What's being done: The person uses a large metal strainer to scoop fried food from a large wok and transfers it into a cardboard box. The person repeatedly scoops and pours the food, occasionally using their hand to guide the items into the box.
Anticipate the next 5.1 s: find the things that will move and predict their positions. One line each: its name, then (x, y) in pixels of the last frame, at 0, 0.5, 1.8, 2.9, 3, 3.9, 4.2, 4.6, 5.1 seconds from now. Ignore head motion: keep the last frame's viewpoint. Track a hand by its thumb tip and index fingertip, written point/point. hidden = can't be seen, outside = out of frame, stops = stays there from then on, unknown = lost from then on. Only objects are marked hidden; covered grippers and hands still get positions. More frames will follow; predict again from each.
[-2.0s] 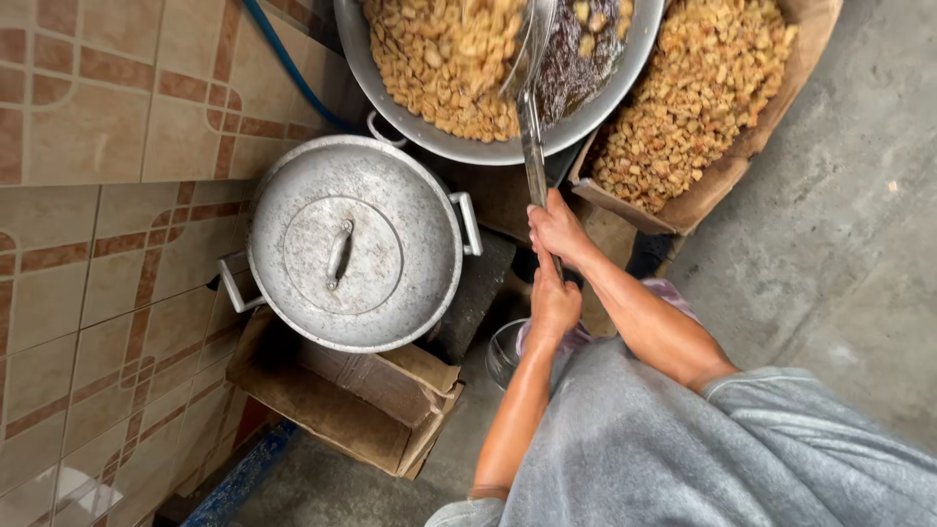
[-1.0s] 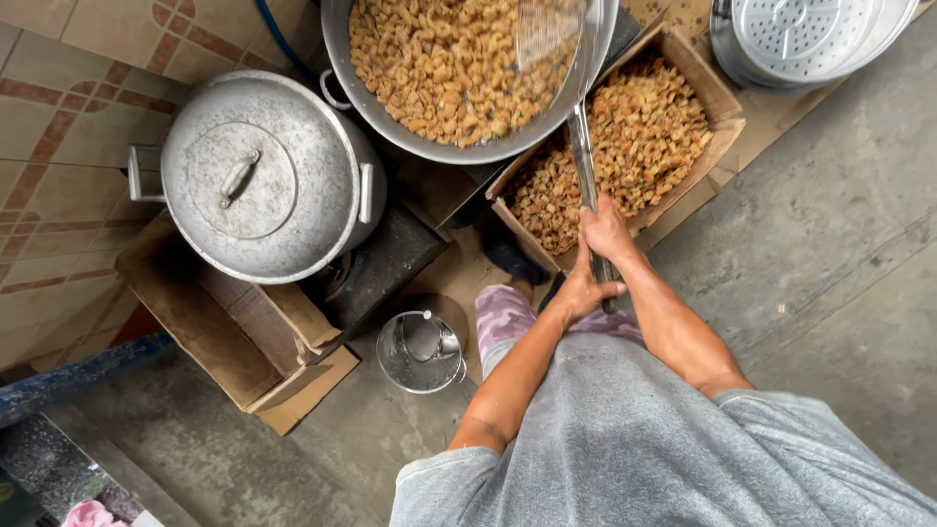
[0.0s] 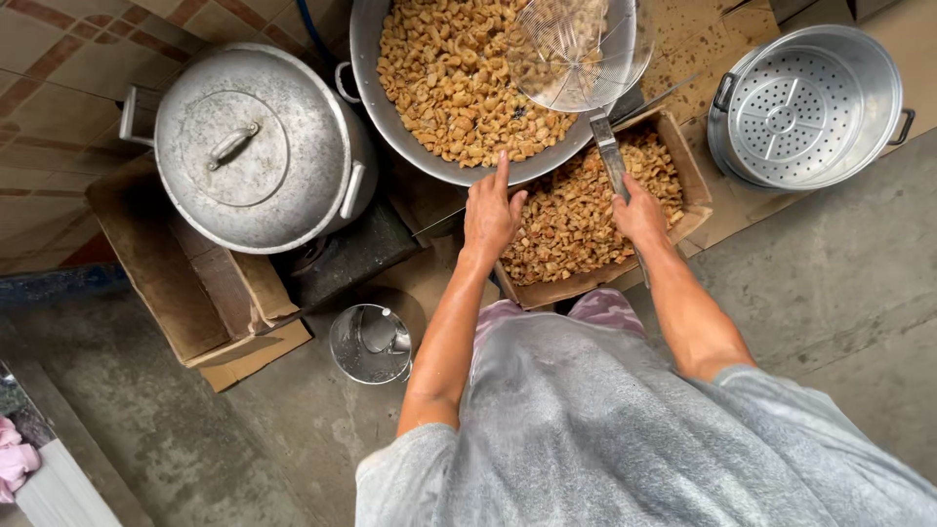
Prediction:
long-handled metal mesh strainer: (596, 111) (556, 38) (550, 63) (543, 114) (535, 110) (546, 100) (580, 105) (603, 88) (587, 72)
right hand: (618, 198)/(629, 173) (588, 109)/(593, 89) (609, 105)/(606, 90) (613, 169)/(613, 142) (596, 159)/(598, 135) (608, 140)/(606, 122) (649, 148)/(644, 129) (669, 151)/(672, 130) (616, 138)/(628, 120)

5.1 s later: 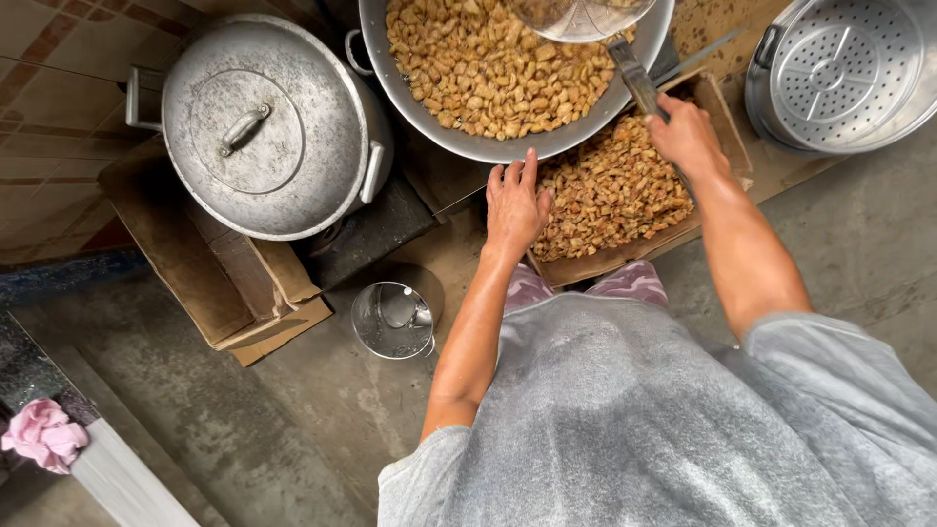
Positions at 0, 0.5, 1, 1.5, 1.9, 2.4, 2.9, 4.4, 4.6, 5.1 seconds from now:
long-handled metal mesh strainer: (616, 44) (607, 34) (585, 40) (577, 64) (585, 56) (587, 89) (596, 97) (542, 92) (507, 97) (463, 86)
left hand: (547, 198)/(529, 155) (547, 193)/(532, 150) (550, 192)/(534, 147) (547, 192)/(529, 151) (553, 188)/(533, 149) (558, 189)/(538, 148) (564, 193)/(543, 151) (572, 231)/(541, 198) (530, 242)/(498, 200) (526, 240)/(491, 206)
right hand: (648, 121)/(662, 98) (632, 115)/(642, 99) (628, 116)/(631, 98) (643, 139)/(645, 116) (664, 129)/(662, 104) (666, 144)/(659, 118) (661, 157)/(663, 132) (540, 196)/(557, 155) (507, 192)/(516, 161) (483, 181)/(490, 165)

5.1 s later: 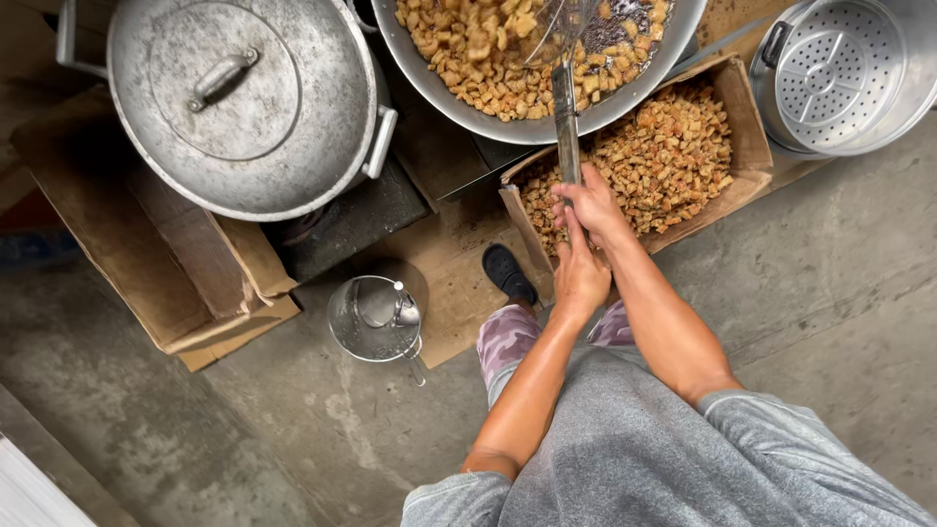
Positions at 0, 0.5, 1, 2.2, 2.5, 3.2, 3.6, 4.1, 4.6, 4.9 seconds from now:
long-handled metal mesh strainer: (562, 76) (598, 46) outside (689, 20) outside outside outside outside outside outside
left hand: (603, 253)/(563, 211) (669, 203)/(619, 174) (827, 100)/(770, 83) (877, 95)/(784, 106) outside outside outside outside outside outside
right hand: (563, 184)/(567, 167) (611, 142)/(619, 147) (737, 54)/(746, 43) (753, 88)/(752, 91) outside outside outside outside outside outside

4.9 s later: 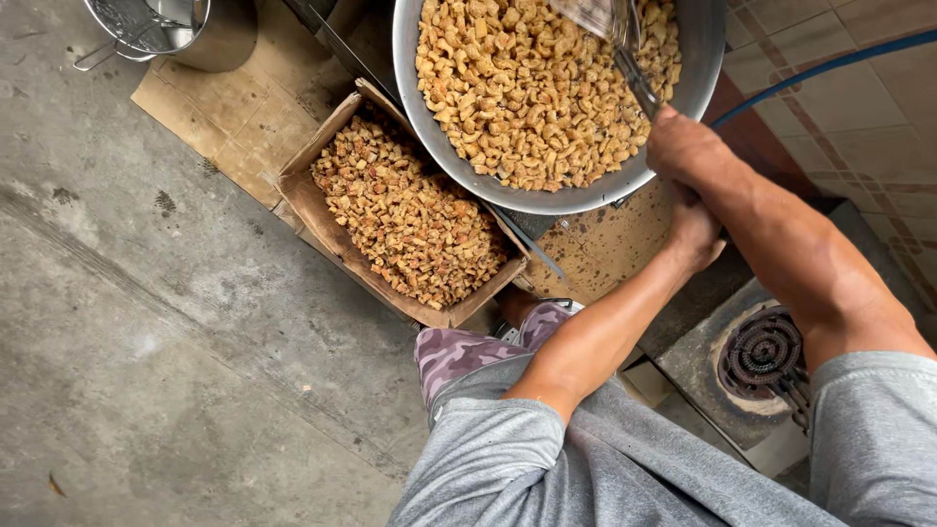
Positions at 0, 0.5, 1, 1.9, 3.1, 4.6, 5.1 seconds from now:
long-handled metal mesh strainer: (625, 59) (659, 140) (619, 172) (668, 289) (672, 299) (657, 301) (666, 311)
left hand: (715, 174)/(708, 157) (766, 343)/(741, 309) (653, 322)/(614, 273) (608, 399)/(612, 358) (585, 393)/(598, 361) (531, 332)/(562, 301) (568, 304)/(608, 299)
right hand: (661, 135)/(670, 128) (685, 263)/(707, 258) (613, 250)/(619, 255) (612, 334)/(613, 335) (612, 332)/(617, 337) (584, 303)/(580, 304) (590, 327)/(590, 330)

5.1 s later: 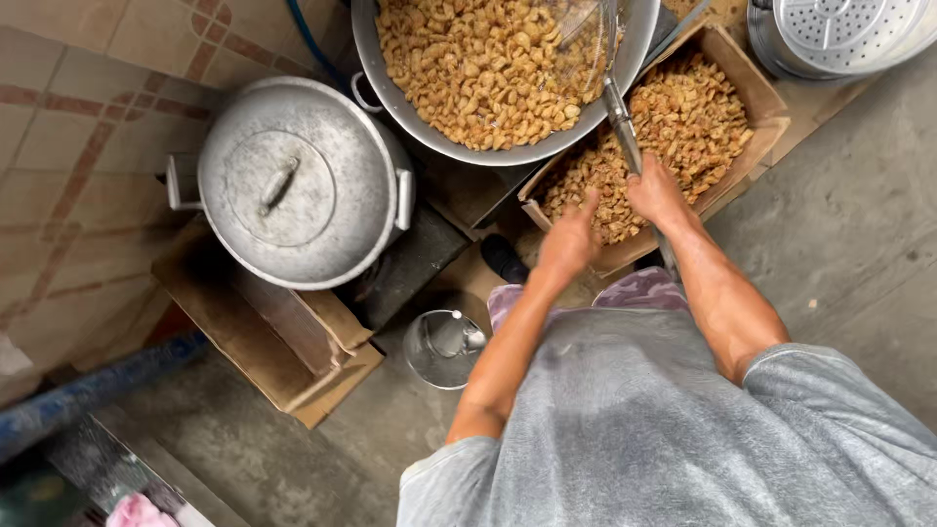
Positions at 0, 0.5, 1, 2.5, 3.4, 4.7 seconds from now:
long-handled metal mesh strainer: (609, 85) (654, 106) (604, 125) hidden (608, 77) (646, 81)
left hand: (600, 236)/(592, 189) (479, 138)/(476, 95) (507, 186)/(500, 156) (545, 152)/(529, 105) (556, 166)/(546, 125) (564, 192)/(562, 154)
right hand: (636, 180)/(642, 172) (657, 179)/(676, 163) (610, 198)/(616, 202) unknown

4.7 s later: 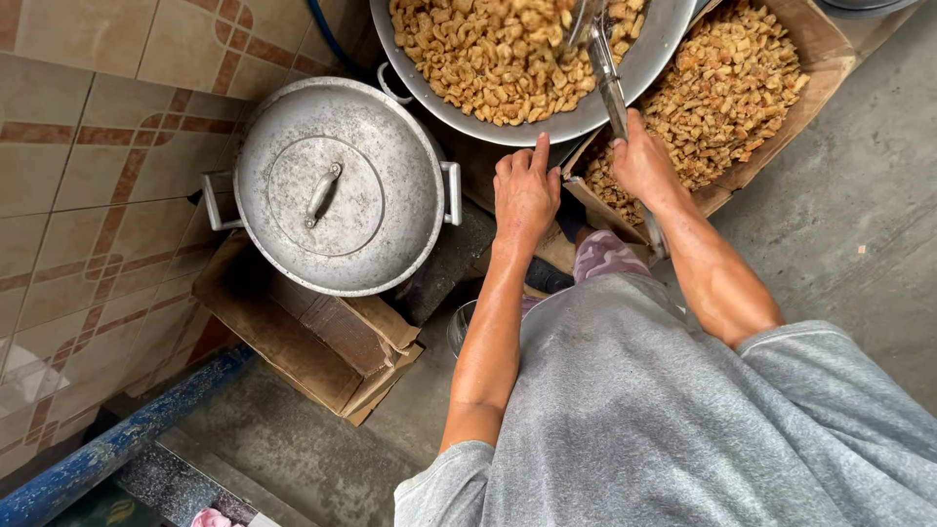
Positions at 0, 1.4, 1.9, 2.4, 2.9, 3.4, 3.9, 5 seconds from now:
long-handled metal mesh strainer: (599, 51) (608, 118) (606, 100) (574, 116) (594, 89) (527, 93) stops
left hand: (555, 174)/(543, 136) (567, 198)/(560, 161) (564, 201)/(556, 167) (570, 210)/(561, 177) (582, 203)/(572, 168) (608, 199)/(601, 167) (744, 53)/(713, 10) outside
right hand: (622, 145)/(633, 116) (591, 194)/(601, 169) (618, 191)/(636, 156) (603, 199)/(615, 172) (631, 176)/(639, 159) (725, 255)/(732, 243) (802, 25)/outside outside

